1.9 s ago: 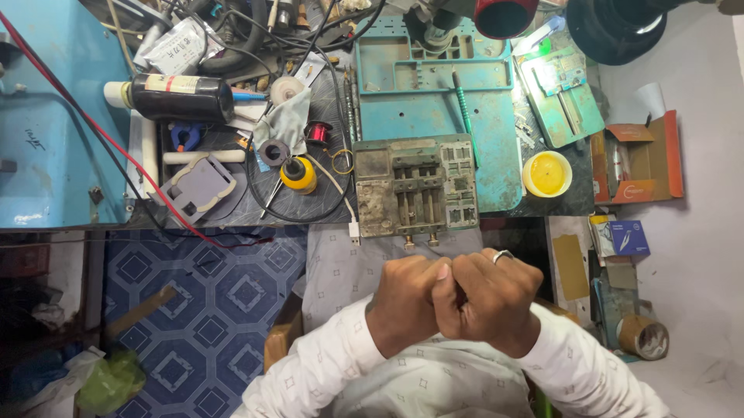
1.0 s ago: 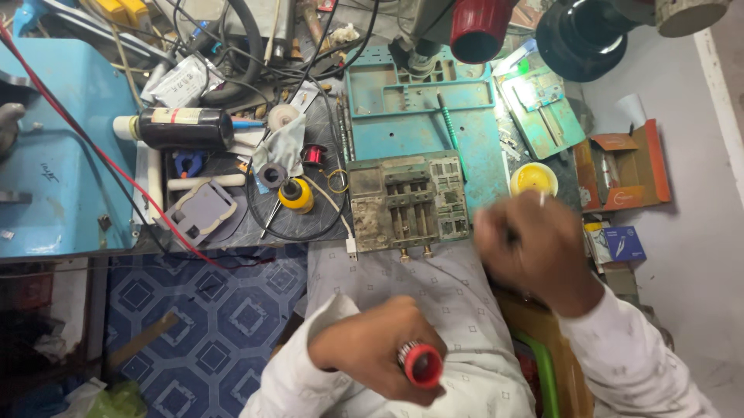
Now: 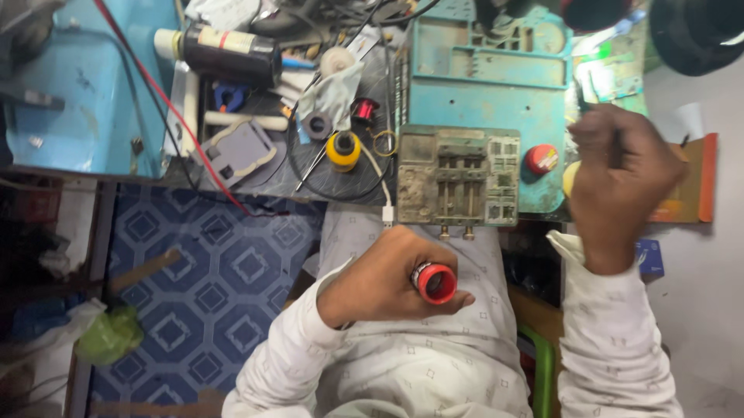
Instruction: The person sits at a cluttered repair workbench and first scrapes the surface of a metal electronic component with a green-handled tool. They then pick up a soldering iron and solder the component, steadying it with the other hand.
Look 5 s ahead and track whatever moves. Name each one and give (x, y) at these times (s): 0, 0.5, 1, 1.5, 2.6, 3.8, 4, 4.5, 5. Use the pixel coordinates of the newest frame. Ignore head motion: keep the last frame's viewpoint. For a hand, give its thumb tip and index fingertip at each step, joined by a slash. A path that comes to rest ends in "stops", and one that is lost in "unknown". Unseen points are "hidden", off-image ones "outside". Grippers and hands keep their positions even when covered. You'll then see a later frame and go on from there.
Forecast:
small red jar with black label: (435, 282) (432, 265) (440, 272) (440, 270) (436, 258) (433, 254) (433, 254) (435, 256) (438, 259)
green-handled scraper knife: (537, 192) (556, 325) (518, 307) (524, 310) (552, 239) (548, 230) (549, 230) (560, 299) (525, 290)
left hand: (468, 306)/(423, 289) (460, 269)/(437, 261) (446, 275)/(444, 262) (454, 265)/(443, 259) (458, 254)/(440, 245) (455, 251)/(438, 241) (454, 251)/(437, 241) (451, 250)/(440, 242) (443, 255)/(440, 243)
right hand: (592, 112)/(596, 117) (537, 331)/(520, 304) (470, 296)/(465, 283) (476, 298)/(478, 281) (535, 219)/(538, 206) (529, 207)/(530, 198) (529, 208)/(532, 198) (515, 275)/(516, 265) (500, 272)/(490, 268)

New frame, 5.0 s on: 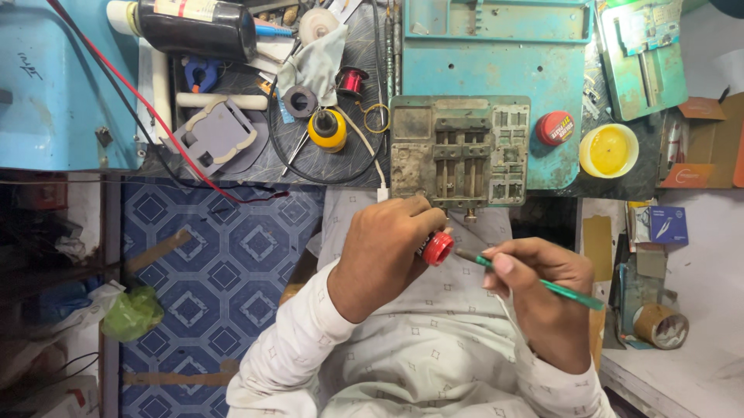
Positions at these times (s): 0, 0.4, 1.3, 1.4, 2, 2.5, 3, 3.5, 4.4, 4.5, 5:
green-handled scraper knife: (531, 280) (582, 222) (561, 212) (577, 219) (653, 206) (658, 207) (657, 200) (650, 205) (575, 203) (570, 202) (561, 202)
right hand: (505, 258)/(494, 253) (567, 206)/(570, 186) (539, 194)/(542, 182) (559, 197)/(561, 187) (633, 186)/(642, 181) (646, 192)/(657, 183) (647, 189)/(656, 177) (670, 205)/(658, 186) (576, 195)/(572, 182) (566, 194)/(565, 180) (555, 202)/(565, 183)

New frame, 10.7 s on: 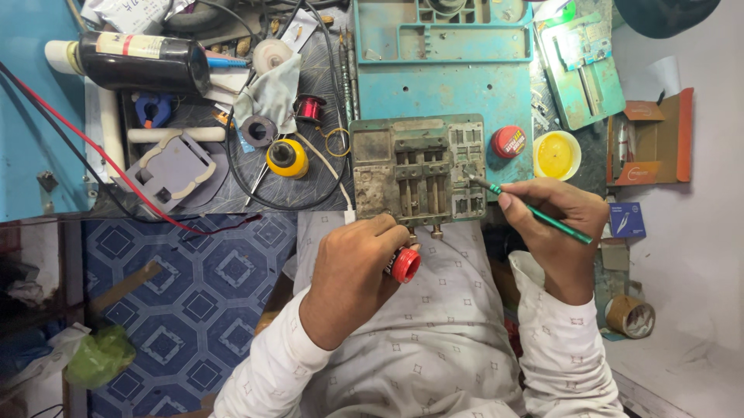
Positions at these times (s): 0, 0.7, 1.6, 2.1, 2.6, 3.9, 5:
left hand: (407, 263)/(408, 247) (417, 252)/(405, 248) stops

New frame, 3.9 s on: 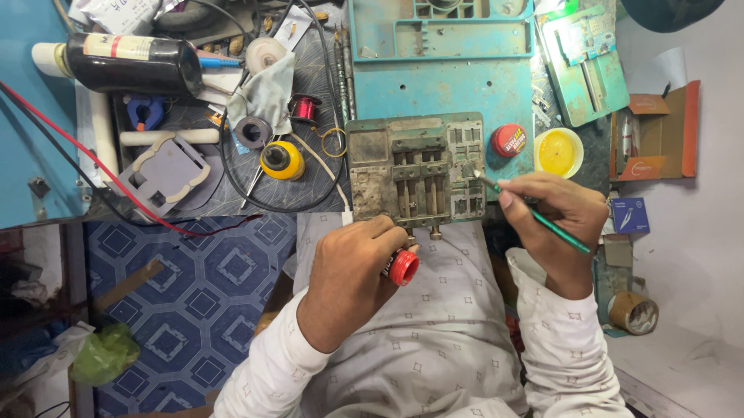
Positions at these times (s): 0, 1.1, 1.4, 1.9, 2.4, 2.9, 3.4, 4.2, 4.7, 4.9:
green-handled scraper knife: (532, 212) (530, 217) (531, 215) (523, 220) (515, 223) (525, 219) (528, 218) (528, 216) (523, 219) (523, 221)
right hand: (508, 193)/(510, 181) (500, 198)/(502, 188) (501, 200)/(502, 184) (498, 206)/(498, 190) (489, 211)/(490, 198) (494, 208)/(501, 196) (498, 205)/(503, 192) (499, 202)/(506, 190) (492, 203)/(499, 192) (492, 204)/(500, 194)

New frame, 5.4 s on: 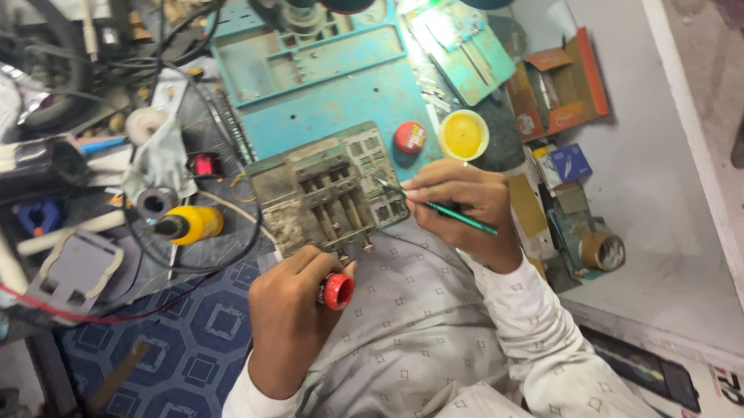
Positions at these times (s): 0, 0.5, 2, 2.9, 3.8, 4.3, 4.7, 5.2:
green-handled scraper knife: (439, 208) (440, 204) (442, 209) (446, 197) (448, 189) stops
right hand: (413, 202)/(411, 194) (413, 198)/(412, 187) (411, 195)/(412, 186) (417, 198)/(423, 184) (417, 178)/(420, 172) (414, 186)/(414, 175) stops

